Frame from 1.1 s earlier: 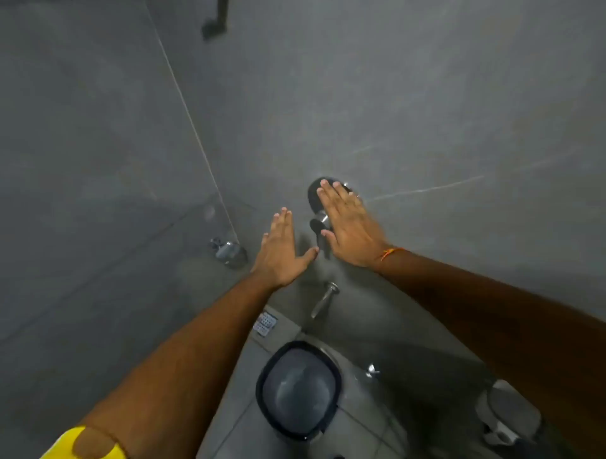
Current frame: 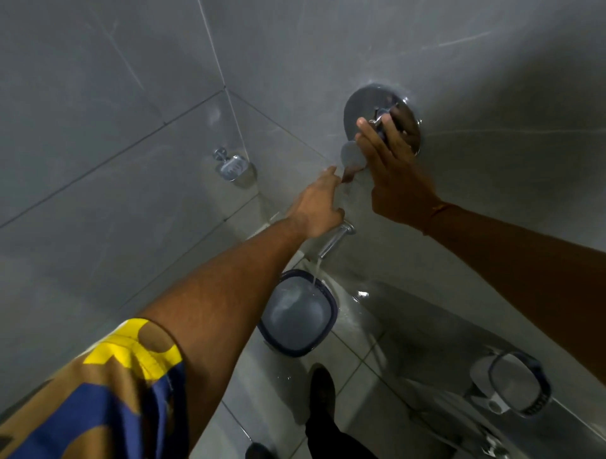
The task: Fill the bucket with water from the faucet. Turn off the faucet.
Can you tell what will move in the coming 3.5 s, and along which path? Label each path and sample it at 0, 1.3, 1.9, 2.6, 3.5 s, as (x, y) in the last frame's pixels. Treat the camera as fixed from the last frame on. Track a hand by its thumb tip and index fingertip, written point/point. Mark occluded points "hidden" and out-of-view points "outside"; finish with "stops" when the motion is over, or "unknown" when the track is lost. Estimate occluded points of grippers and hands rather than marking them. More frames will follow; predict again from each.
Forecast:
left hand: (341, 215)/(337, 179) (329, 223)/(313, 179) (331, 227)/(314, 184) (332, 229)/(315, 187) (331, 203)/(314, 156)
right hand: (384, 173)/(363, 131) (368, 204)/(356, 156) (366, 202)/(356, 153) (367, 206)/(357, 158) (380, 126)/(383, 130)

